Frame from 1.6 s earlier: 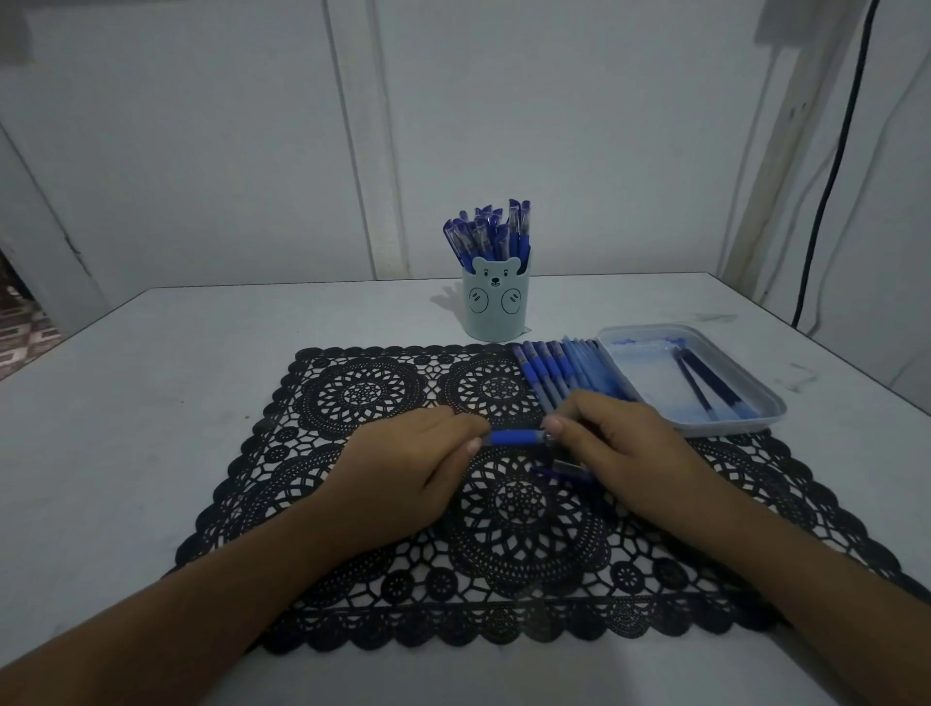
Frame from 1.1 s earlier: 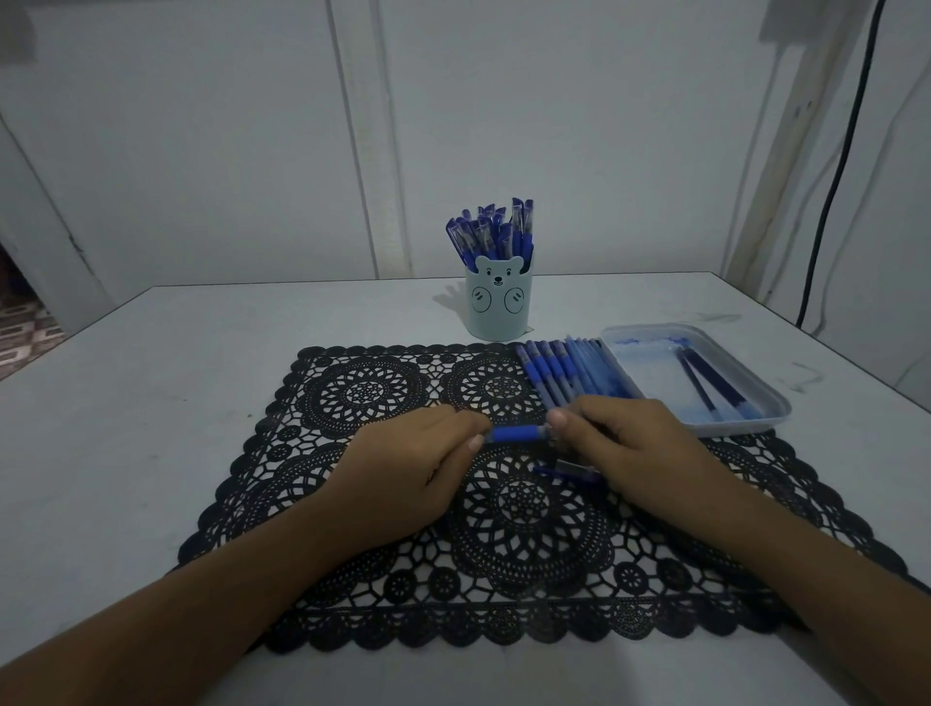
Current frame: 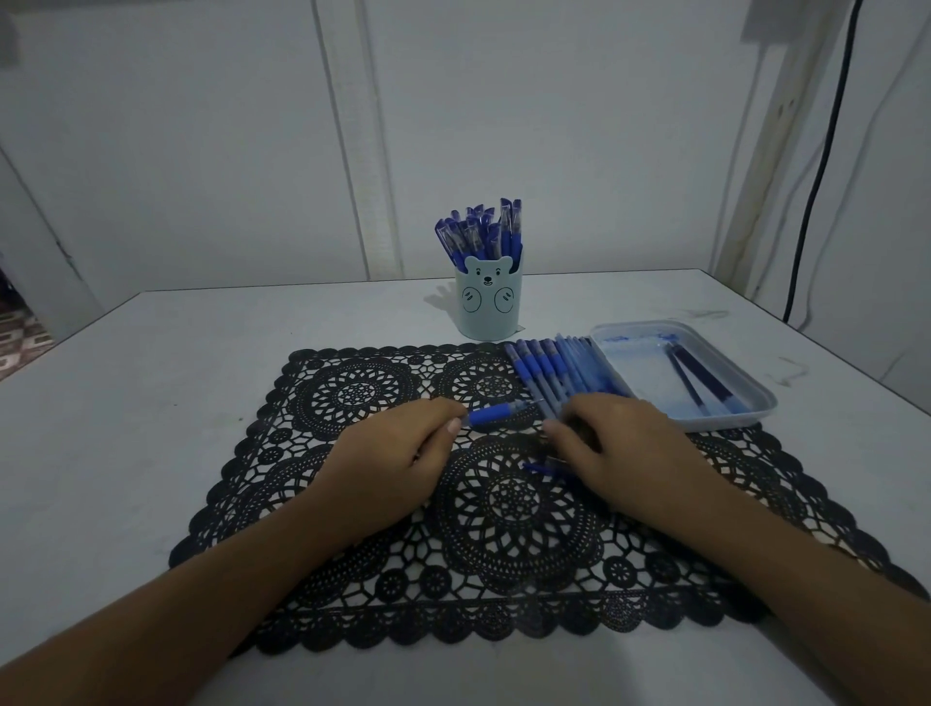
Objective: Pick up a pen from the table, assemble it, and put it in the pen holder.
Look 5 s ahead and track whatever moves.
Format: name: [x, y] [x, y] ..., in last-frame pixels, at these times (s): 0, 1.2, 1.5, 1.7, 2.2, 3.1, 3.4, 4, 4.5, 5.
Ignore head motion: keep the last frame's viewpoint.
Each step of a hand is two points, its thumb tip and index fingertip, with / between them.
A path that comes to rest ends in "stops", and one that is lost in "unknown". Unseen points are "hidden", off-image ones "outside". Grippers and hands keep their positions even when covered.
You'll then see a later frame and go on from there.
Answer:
blue grip pen: [471, 419] [451, 402] [453, 403] [453, 403] [452, 398] [455, 400] [465, 407] stops
blue ink refill: [684, 377] [678, 366] [677, 364] [662, 373] [573, 364] [565, 344] [617, 312] [622, 338] [578, 366] [520, 391]
left hand: [456, 420]/[475, 419] [438, 402]/[453, 404] [440, 402]/[454, 406] [441, 401]/[455, 404] [447, 404]/[459, 403] [449, 407]/[461, 410] [457, 419]/[470, 419] [461, 421]/[474, 421] stops
right hand: [538, 411]/[548, 422] [633, 381]/[609, 370] [680, 369]/[703, 382] [684, 382]/[691, 386] [606, 360]/[601, 361] [594, 355]/[570, 376] [579, 361]/[563, 366] [568, 361]/[555, 364] [571, 357]/[545, 349] [560, 399]/[551, 414]

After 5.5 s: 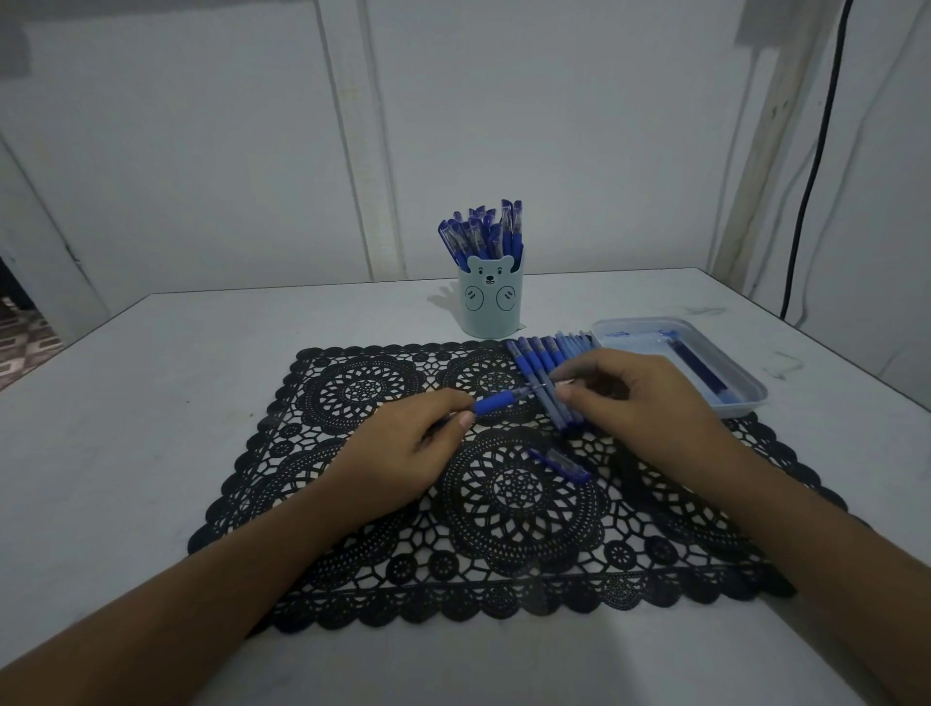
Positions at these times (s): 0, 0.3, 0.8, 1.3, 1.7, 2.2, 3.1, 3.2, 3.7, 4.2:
blue grip pen: [476, 409] [477, 410] [486, 421] [487, 423] [487, 424] [468, 397] [478, 423] [480, 418] [439, 228] [488, 139]
clear blue pen cap: [563, 464] [563, 464] [563, 464] [563, 464] [563, 464] [553, 460] [543, 406] [541, 401] [457, 183] [482, 68]
small silver pen tip: [557, 383] [552, 387] [543, 413] [548, 412] [542, 420] [525, 375] hidden hidden hidden hidden
left hand: [469, 416]/[483, 417] [470, 417]/[485, 414] [480, 427]/[496, 418] [482, 429]/[495, 421] [478, 426]/[485, 416] [463, 406]/[471, 399] [471, 422]/[484, 428] [483, 424]/[489, 411] [457, 210]/[464, 196] [480, 85]/[487, 100]
right hand: [553, 384]/[548, 378] [544, 389]/[538, 383] [534, 401]/[544, 411] [530, 410]/[540, 420] [532, 399]/[562, 444] [535, 463]/[552, 458] [527, 414]/[512, 399] [522, 410]/[509, 399] [561, 380]/[551, 361] [558, 388]/[545, 374]

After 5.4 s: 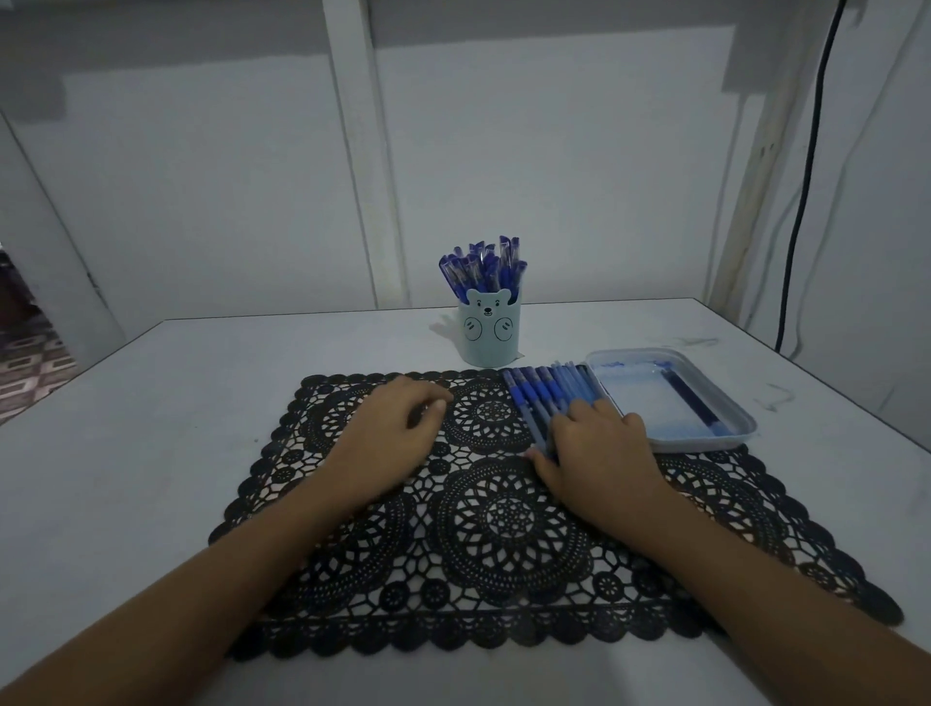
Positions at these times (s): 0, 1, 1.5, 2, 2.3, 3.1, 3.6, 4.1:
blue grip pen: [528, 413] [488, 448] [454, 425] [486, 452] [483, 450] [486, 455] [472, 441] [477, 446]
clear blue pen cap: [509, 378] [528, 448] [552, 435] [570, 491] stops
small silver pen tip: hidden hidden [505, 411] [535, 446] [539, 444] [535, 449] [558, 427] [540, 421]
left hand: [441, 397]/[455, 392] [483, 454]/[486, 450] [458, 427]/[462, 416] [493, 454]/[495, 446] [486, 450]/[497, 445] [492, 452]/[498, 447] [481, 439]/[486, 434] [489, 441]/[491, 439]
right hand: [521, 437]/[545, 427] [513, 456]/[519, 463] [544, 432]/[533, 425] [524, 417]/[548, 467] [515, 441]/[520, 443] [521, 439]/[529, 452] [554, 425]/[543, 423] [534, 418]/[519, 421]

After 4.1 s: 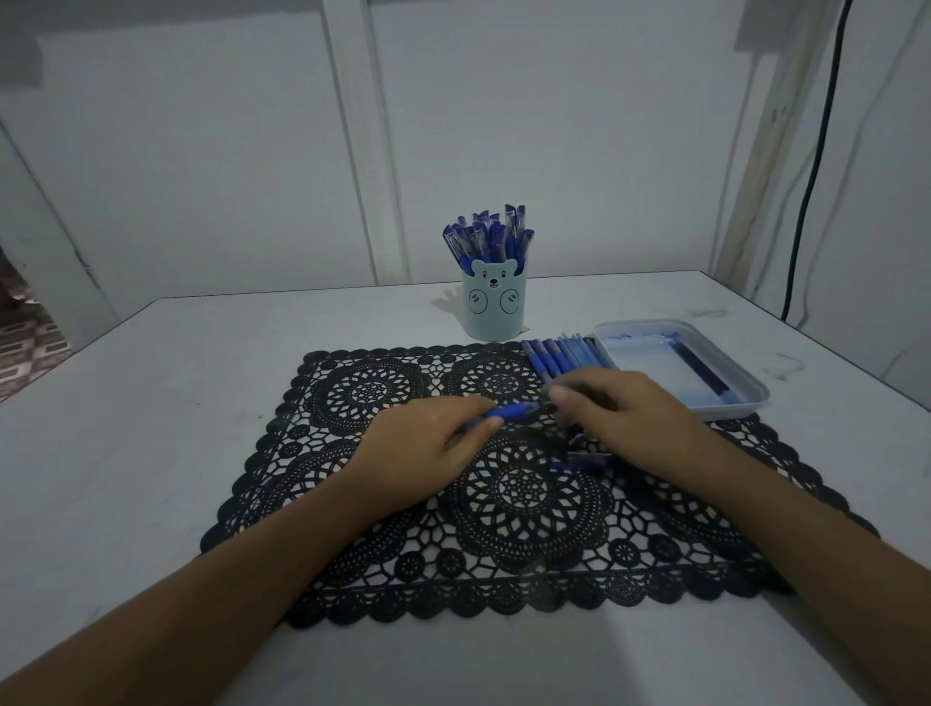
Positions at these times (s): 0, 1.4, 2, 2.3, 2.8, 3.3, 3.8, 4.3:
blue grip pen: [490, 416] [472, 401] [473, 402] [473, 402] [473, 402] [488, 406] stops
blue ink refill: [701, 370] [690, 356] [674, 365] [664, 368] [660, 366] [649, 316] [636, 328] [581, 361]
blue ink refill: [697, 371] [697, 371] [675, 364] [667, 368] stops
left hand: [501, 412]/[502, 410] [479, 398]/[486, 394] [481, 400]/[486, 394] [481, 400]/[487, 395] [483, 400]/[488, 395] [492, 405]/[498, 402] [490, 402]/[496, 407] [491, 408]/[498, 412]
right hand: [547, 388]/[532, 391] [693, 365]/[708, 366] [687, 383]/[697, 374] [678, 392]/[685, 386] [678, 373]/[683, 376] [586, 335]/[586, 343] [573, 342]/[569, 351] [527, 384]/[512, 369]

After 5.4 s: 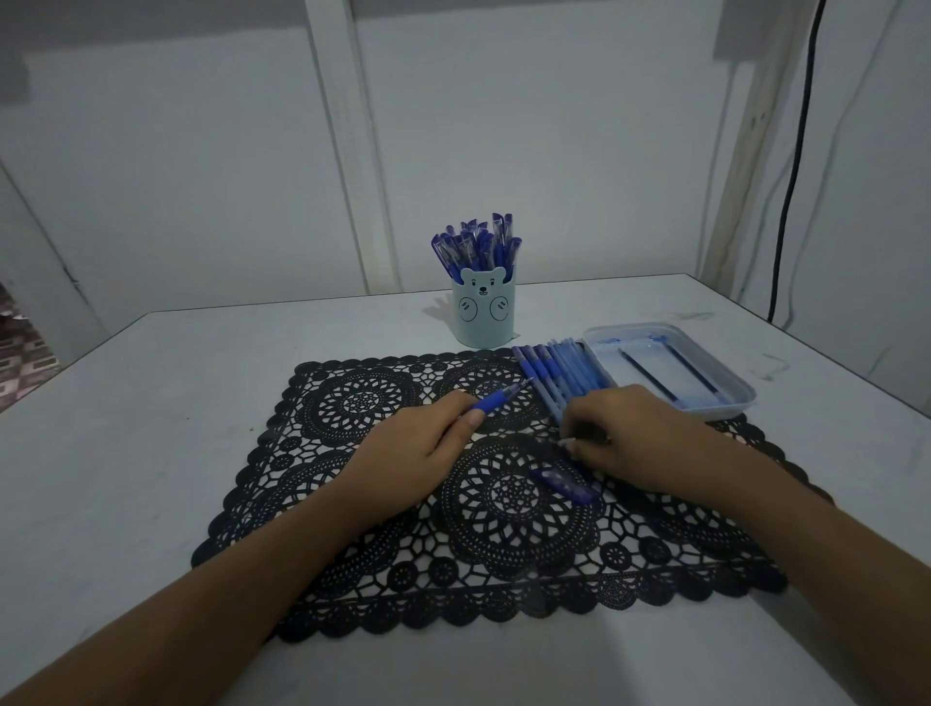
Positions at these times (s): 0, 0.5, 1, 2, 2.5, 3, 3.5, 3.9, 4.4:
blue grip pen: [479, 408] [481, 409] [479, 404] [472, 397] [482, 410] [487, 427] [494, 428] stops
small silver pen tip: [564, 443] [538, 380] [521, 395] [511, 457] [534, 381] [530, 418] [541, 418] [540, 424] [538, 427]
left hand: [477, 408]/[485, 413] [479, 409]/[486, 414] [479, 405]/[485, 409] [471, 400]/[472, 405] [480, 410]/[486, 411] [485, 416]/[483, 430] [486, 421]/[488, 433] [500, 439]/[504, 432] [498, 436]/[504, 429]
right hand: [554, 437]/[548, 432] [539, 374]/[525, 358] [528, 378]/[515, 370] [503, 446]/[493, 447] [545, 374]/[533, 371] [519, 410]/[524, 426] [522, 412]/[526, 416] [524, 402]/[543, 440] [525, 411]/[533, 433]

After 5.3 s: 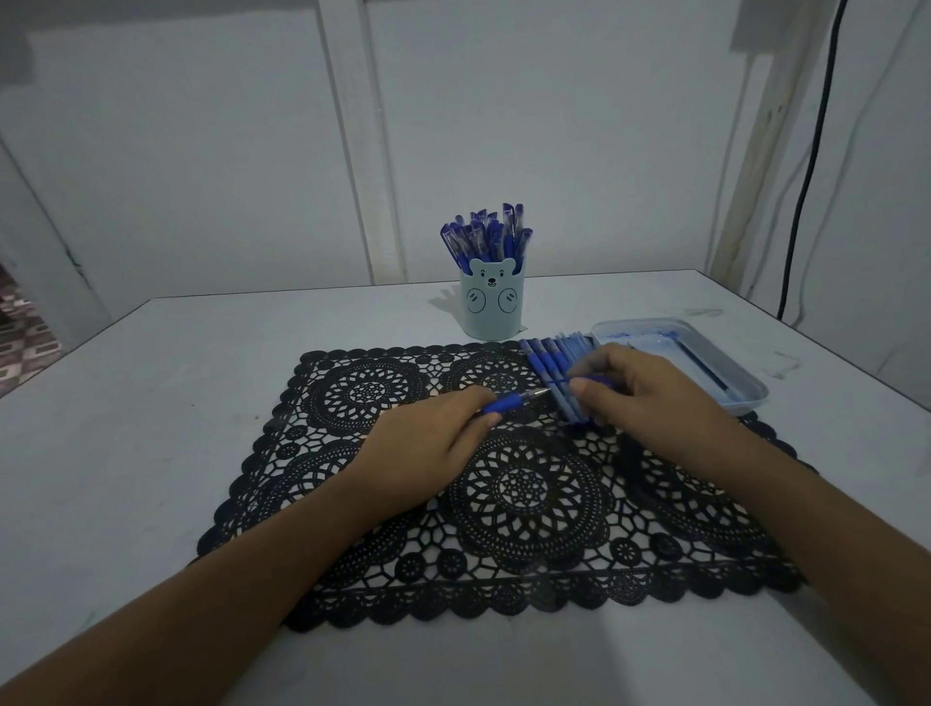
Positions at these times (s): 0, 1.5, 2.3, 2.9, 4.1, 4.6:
blue grip pen: [489, 409] [468, 134] [474, 248] stops
blue grip pen: [548, 381] [548, 381] [548, 381] [491, 364] [474, 388] [504, 409]
clear blue pen cap: [594, 380] [455, 60] [463, 226] stops
clear blue pen cap: [527, 348] [527, 348] [527, 348] [444, 327] [563, 390] [575, 426]
left hand: [497, 411]/[503, 398] [467, 89]/[461, 77] [481, 221]/[481, 213] [493, 351]/[500, 386] [472, 393]/[476, 383] [499, 415]/[509, 402]
right hand: [564, 377]/[563, 380] [534, 416]/[527, 386] [557, 432]/[582, 418] [523, 399]/[543, 416] [560, 385]/[547, 376] [556, 364]/[568, 418]

